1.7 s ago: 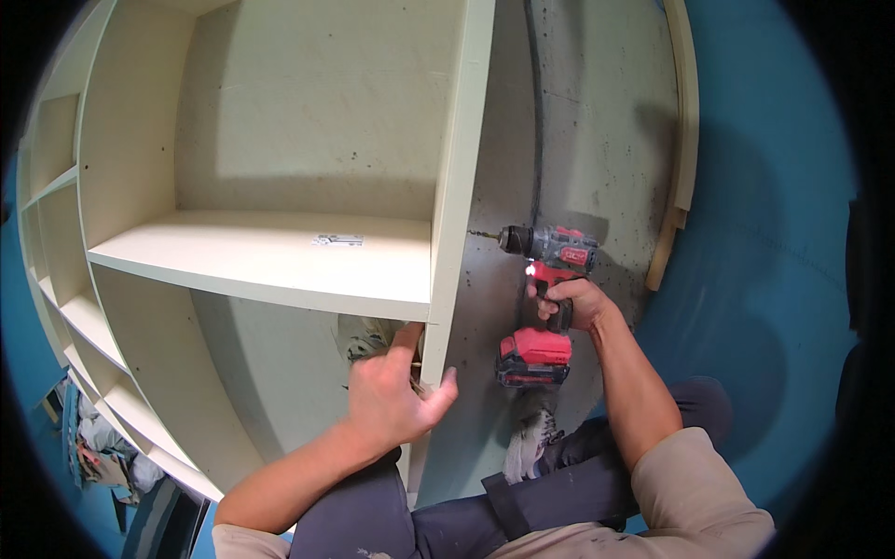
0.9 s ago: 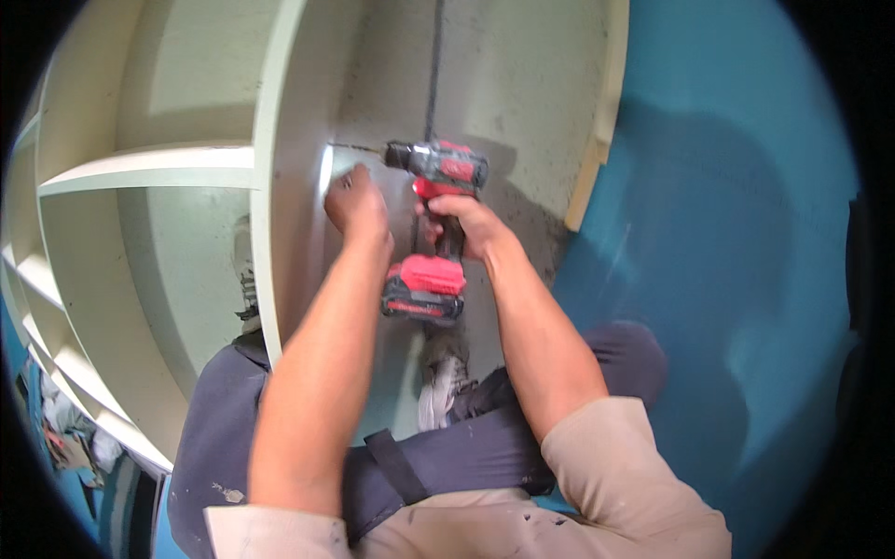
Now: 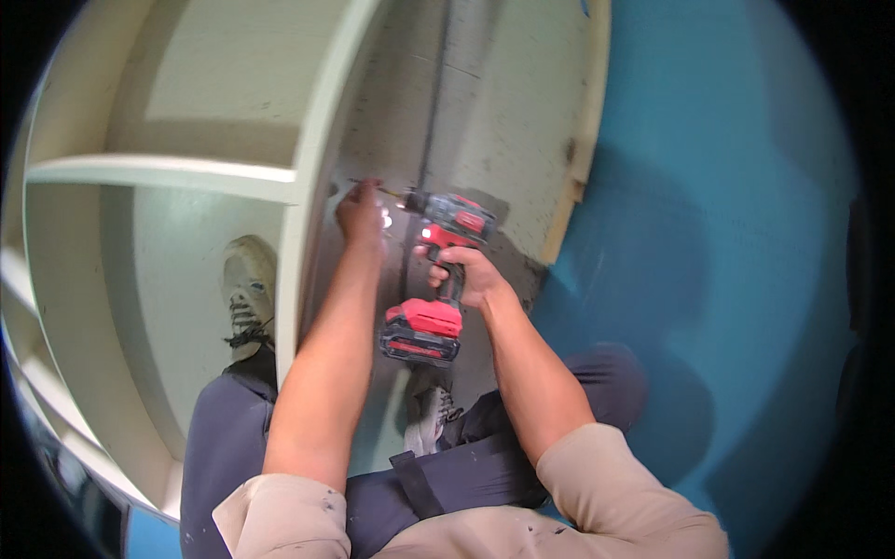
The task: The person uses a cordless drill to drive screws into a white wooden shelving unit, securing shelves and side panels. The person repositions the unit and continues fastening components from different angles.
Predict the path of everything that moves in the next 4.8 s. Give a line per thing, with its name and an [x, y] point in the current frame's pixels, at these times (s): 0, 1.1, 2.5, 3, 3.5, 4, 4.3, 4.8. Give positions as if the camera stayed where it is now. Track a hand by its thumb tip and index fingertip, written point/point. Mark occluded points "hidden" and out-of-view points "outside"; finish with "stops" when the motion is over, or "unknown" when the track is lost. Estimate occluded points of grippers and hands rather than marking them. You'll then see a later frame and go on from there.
red and gray cordless drill: [447, 242] [445, 249] [442, 243] [441, 247] [436, 240] [444, 244] [496, 233] [525, 217]
left hand: [369, 180]/[380, 183] [364, 177]/[374, 181] [324, 331]/[325, 299] [327, 339]/[326, 308] [335, 333]/[329, 317] [355, 311]/[331, 299] [275, 256]/[287, 266] [190, 233]/[204, 242]
right hand: [445, 255]/[426, 240] [444, 260]/[423, 241] [431, 259]/[412, 238] [425, 259]/[412, 238] [427, 256]/[407, 234] [436, 258]/[423, 236] [481, 255]/[474, 233] [494, 241]/[498, 209]

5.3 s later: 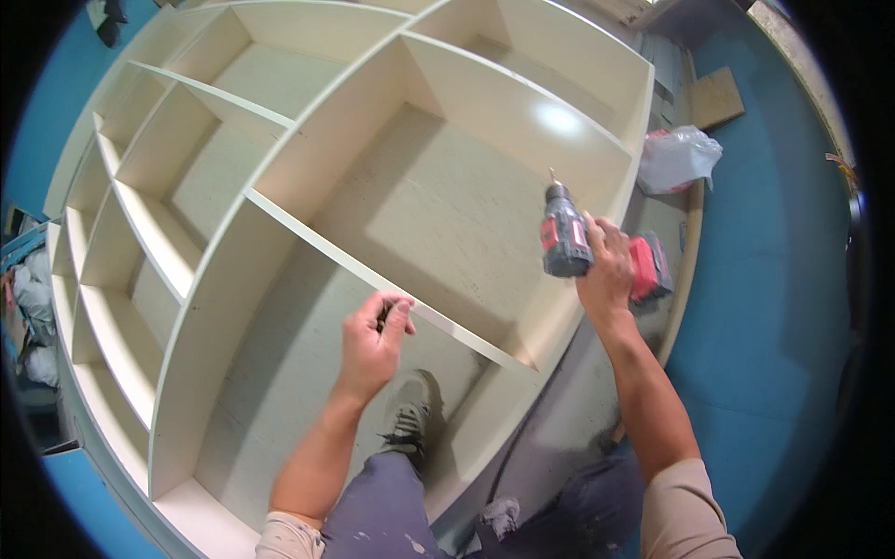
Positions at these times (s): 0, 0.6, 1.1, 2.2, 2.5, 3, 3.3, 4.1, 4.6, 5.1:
red and gray cordless drill: [576, 246] [568, 252] [574, 256] [586, 229] [647, 238] [661, 250] [659, 252] [678, 251] stops
handful of brass screws: [383, 319] hidden hidden hidden hidden [602, 182] [598, 181] [587, 147] [560, 124] [558, 139]
brass screw: hidden hidden hidden hidden hidden [597, 164] [592, 162] [619, 190] [613, 191] [614, 196]
left hand: [405, 303]/[409, 308] [438, 274]/[434, 273] [451, 286]/[442, 287] [420, 287]/[419, 287] [547, 187]/[548, 199] [593, 159]/[603, 173] [589, 156]/[598, 171] [601, 159]/[599, 155] [572, 138]/[567, 114] [567, 147]/[565, 128]
right hand: [588, 260]/[589, 217] [578, 261]/[575, 229] [580, 263]/[576, 228] [588, 250]/[584, 210] [646, 263]/[644, 219] [654, 264]/[653, 234] [654, 265]/[649, 234] [679, 259]/[667, 250] [676, 266]/[664, 252] [679, 263]/[669, 257]

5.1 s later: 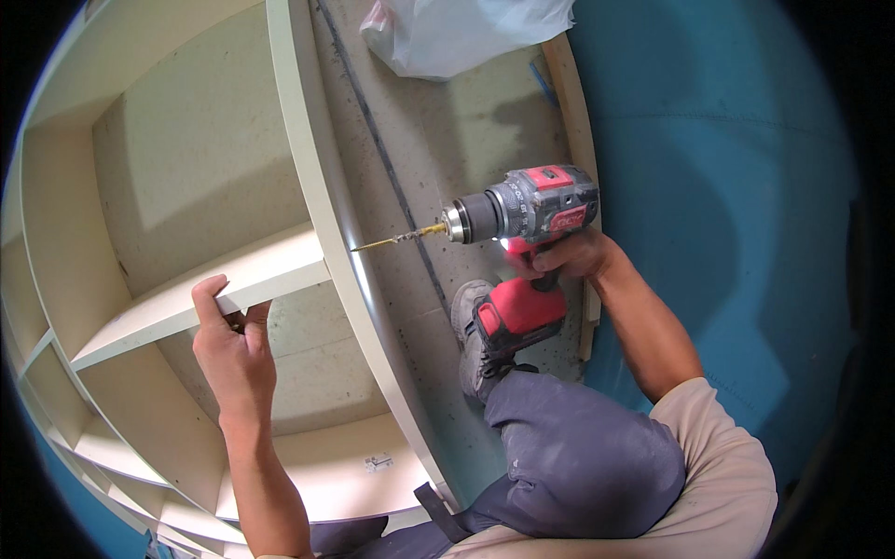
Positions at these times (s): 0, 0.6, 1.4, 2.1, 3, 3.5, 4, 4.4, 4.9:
red and gray cordless drill: [531, 240] [534, 244] [530, 255] [531, 263] [513, 249] [510, 261] [492, 251] [524, 268] [562, 275]
handful of brass screws: [238, 326] [253, 332] [238, 342] [236, 341] [235, 342] [233, 345] [239, 351] [278, 419] [296, 406]
brass screw: [371, 246] [395, 263] [368, 284] [367, 292] hidden hidden hidden hidden hidden
left hand: [255, 298]/[225, 284] [271, 308]/[233, 288] [245, 315]/[218, 290] [239, 309]/[216, 286] [241, 311]/[215, 287] [241, 314]/[212, 284] [248, 329]/[218, 305] [253, 408]/[264, 398] [318, 341]/[347, 338]
right hand: [543, 272]/[521, 258] [528, 282]/[514, 262] [532, 286]/[520, 267] [522, 302]/[495, 278] [515, 296]/[487, 272] [510, 308]/[482, 276] [497, 298]/[465, 265] [515, 321]/[492, 289] [561, 306]/[543, 270]

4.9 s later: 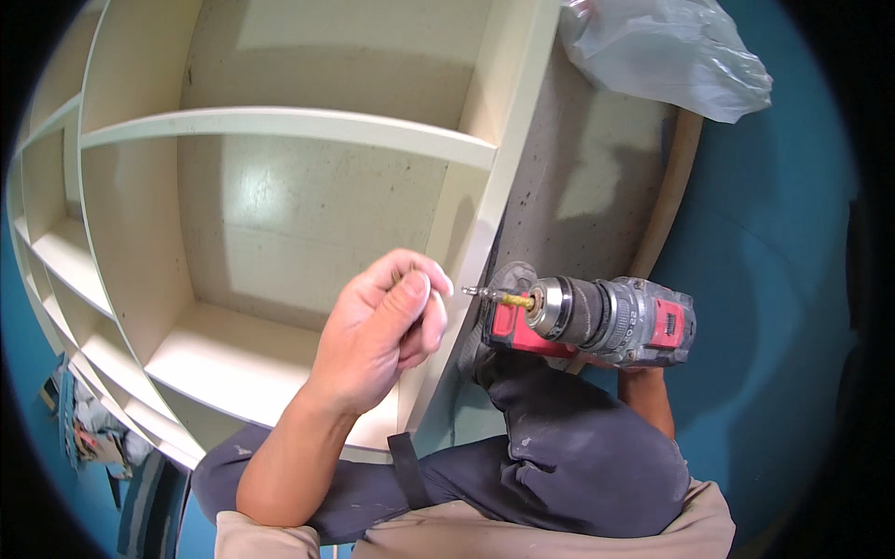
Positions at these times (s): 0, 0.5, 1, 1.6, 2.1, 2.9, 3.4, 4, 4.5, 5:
red and gray cordless drill: [611, 323] [601, 319] [598, 308] [570, 312] [586, 317] [642, 254] [591, 214] [578, 210] [580, 237] [584, 211]
handful of brass screws: [330, 319] [380, 319] [418, 306] [375, 261] [393, 249] hidden hidden hidden hidden hidden
brass screw: hidden hidden [421, 275] [392, 252] [432, 256] [488, 142] [494, 123] [484, 130] stops
left hand: [414, 274]/[440, 284] [394, 256]/[408, 272] [421, 242]/[439, 245] [407, 234]/[401, 231] [410, 229]/[414, 233] [384, 250]/[397, 237] [161, 157]/[166, 104] [214, 104]/[212, 88] [224, 104]/[223, 90] [225, 112]/[225, 100]
right hand: [594, 347]/[598, 308] [586, 355]/[593, 303] [572, 345]/[577, 290] [567, 353]/[567, 299] [572, 344]/[565, 310] [633, 305]/[612, 248] [585, 217]/[563, 192] [577, 216]/[550, 193] [580, 217]/[552, 198] [583, 219]/[555, 198]

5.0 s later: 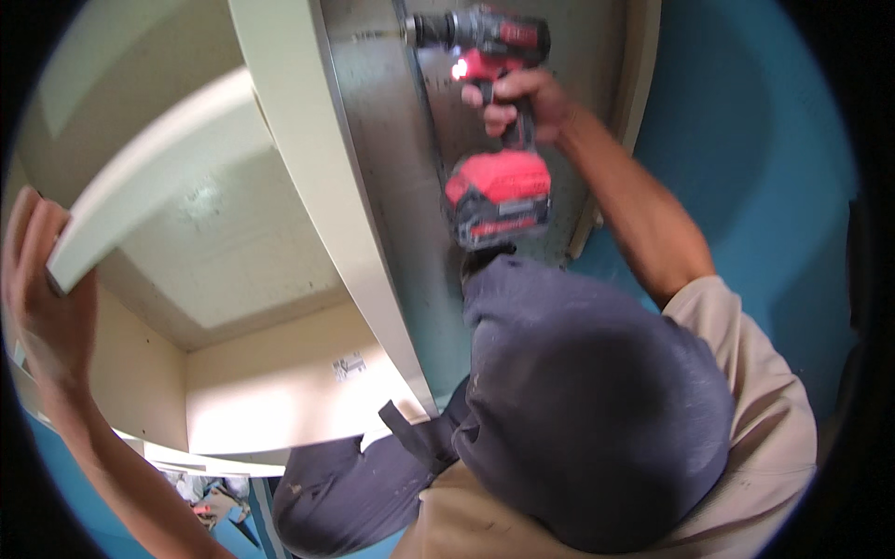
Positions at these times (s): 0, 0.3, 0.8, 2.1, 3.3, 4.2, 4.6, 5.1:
red and gray cordless drill: [501, 78] [497, 80] [488, 78] [492, 80] [575, 40] outside outside [584, 522]
brass screw: [343, 38] [336, 60] hidden hidden hidden hidden hidden hidden
left hand: [80, 229]/[72, 224] [94, 261]/[75, 273] [110, 276]/[87, 272] [121, 287]/[88, 253] [138, 464]/[149, 478] outside outside outside
right hand: [502, 89]/[460, 76] [500, 93]/[453, 81] [496, 95]/[451, 86] [494, 95]/[445, 89] [550, 70]/[523, 48] outside outside [574, 521]/[580, 514]

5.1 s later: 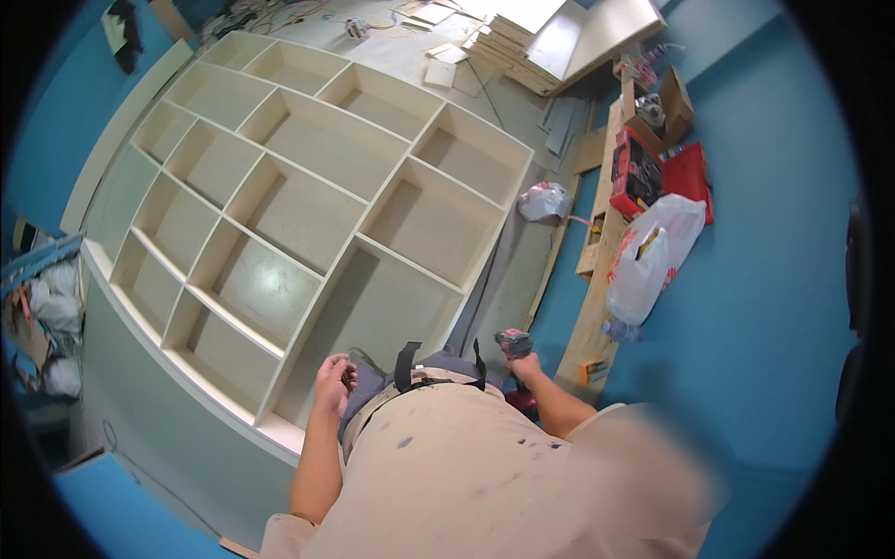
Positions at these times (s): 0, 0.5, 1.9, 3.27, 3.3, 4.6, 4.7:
red and gray cordless drill: [516, 351] [507, 369] [527, 163] [455, 162] [454, 162] [446, 166] [446, 164]
brass screw: hidden hidden [483, 129] [420, 157] [419, 156] [418, 148] [419, 147]
left hand: [343, 359]/[347, 357] [296, 322]/[299, 322] [480, 125]/[482, 130] [423, 157]/[426, 162] [422, 157]/[425, 161] [431, 162]/[427, 167] [435, 165]/[433, 171]
right hand: [509, 362]/[512, 359] [488, 384]/[493, 376] [519, 169]/[524, 158] [455, 160]/[449, 163] [454, 159]/[447, 162] [446, 163]/[439, 167] [445, 161]/[439, 164]

